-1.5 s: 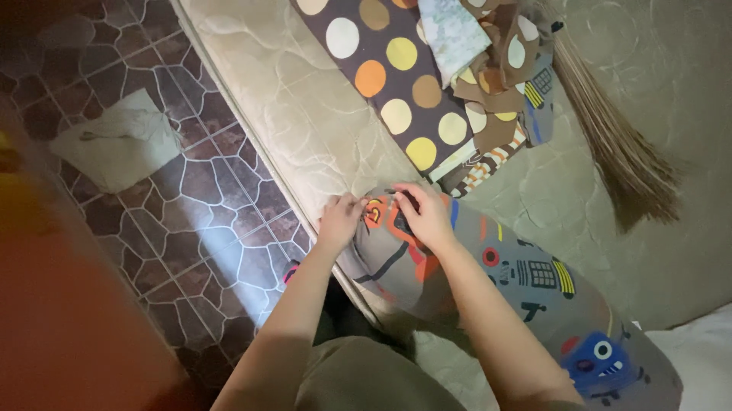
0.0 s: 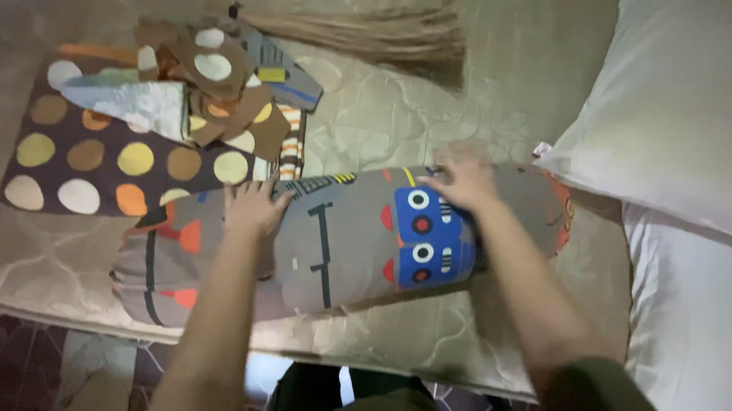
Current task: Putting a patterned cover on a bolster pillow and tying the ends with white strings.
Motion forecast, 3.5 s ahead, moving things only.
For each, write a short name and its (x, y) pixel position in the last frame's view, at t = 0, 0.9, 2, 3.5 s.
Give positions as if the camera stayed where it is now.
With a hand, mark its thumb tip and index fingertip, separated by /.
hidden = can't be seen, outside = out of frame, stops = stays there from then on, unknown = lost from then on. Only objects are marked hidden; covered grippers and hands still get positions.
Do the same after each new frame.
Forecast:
bolster pillow in gray patterned cover: (343, 240) (346, 242) (351, 244) outside
left hand: (290, 193)/(270, 173) (368, 211)/(368, 187) (237, 216)/(188, 197) outside
right hand: (423, 179)/(434, 149) (384, 209)/(385, 187) (526, 234)/(552, 243) outside

